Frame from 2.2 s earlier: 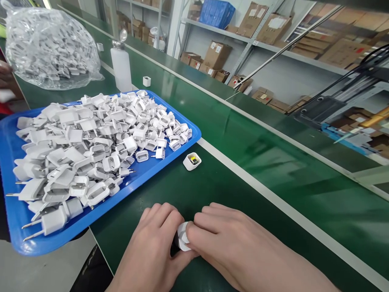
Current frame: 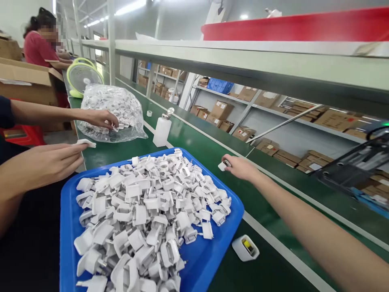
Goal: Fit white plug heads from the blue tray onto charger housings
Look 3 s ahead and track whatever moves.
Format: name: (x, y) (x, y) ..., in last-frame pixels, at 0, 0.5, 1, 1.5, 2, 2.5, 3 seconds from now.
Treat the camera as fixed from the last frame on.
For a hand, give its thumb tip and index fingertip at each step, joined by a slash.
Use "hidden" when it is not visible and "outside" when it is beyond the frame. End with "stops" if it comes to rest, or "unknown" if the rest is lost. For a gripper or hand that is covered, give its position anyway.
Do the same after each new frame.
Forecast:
white charger housing: (223, 165) outside outside outside outside outside outside
white plug head: (207, 230) (207, 230) (207, 236) outside outside outside outside
right hand: (222, 166)/(221, 162) outside (206, 245)/(208, 233) outside outside outside outside

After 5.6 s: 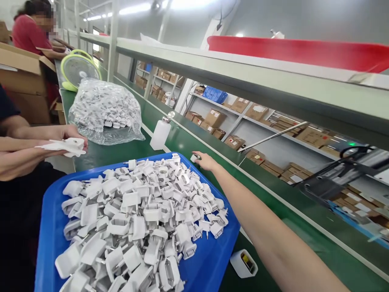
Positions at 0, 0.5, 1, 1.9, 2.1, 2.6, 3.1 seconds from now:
white charger housing: (194, 158) (226, 191) outside outside outside outside outside
white plug head: (189, 250) (189, 250) (189, 250) (190, 268) outside outside outside
right hand: (192, 158)/(194, 155) (226, 194)/(223, 180) (227, 291)/(216, 278) (191, 267)/(200, 270) outside outside outside

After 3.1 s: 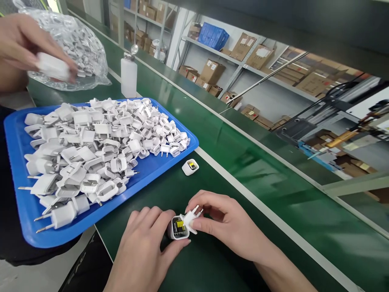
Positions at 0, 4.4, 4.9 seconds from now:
right hand: (188, 220)/(187, 215) (185, 177)/(169, 178) (155, 153)/(146, 153)

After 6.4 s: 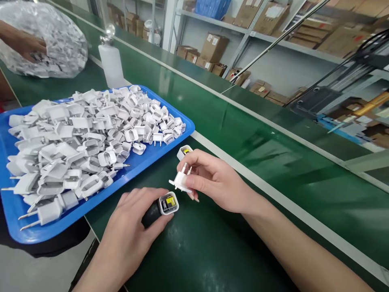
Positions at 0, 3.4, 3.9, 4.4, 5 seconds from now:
white charger housing: (185, 152) (185, 152) (185, 152) (193, 176) (234, 226)
left hand: (168, 208)/(171, 196) (75, 114)/(104, 129) unknown

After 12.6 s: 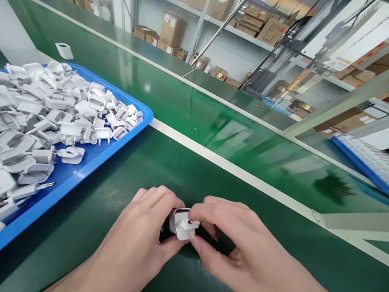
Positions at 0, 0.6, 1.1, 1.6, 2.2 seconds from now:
white charger housing: (179, 221) (181, 224) (177, 224) (175, 225) (174, 231)
white plug head: (188, 228) (200, 228) (187, 222) (183, 221) (183, 226)
left hand: (177, 226)/(182, 220) (181, 230)/(181, 226) (183, 224)/(179, 226) (186, 226)/(178, 229) (190, 240)/(191, 225)
right hand: (194, 232)/(188, 229) (191, 243)/(190, 223) (189, 222)/(186, 228) (190, 221)/(190, 239) (187, 230)/(190, 241)

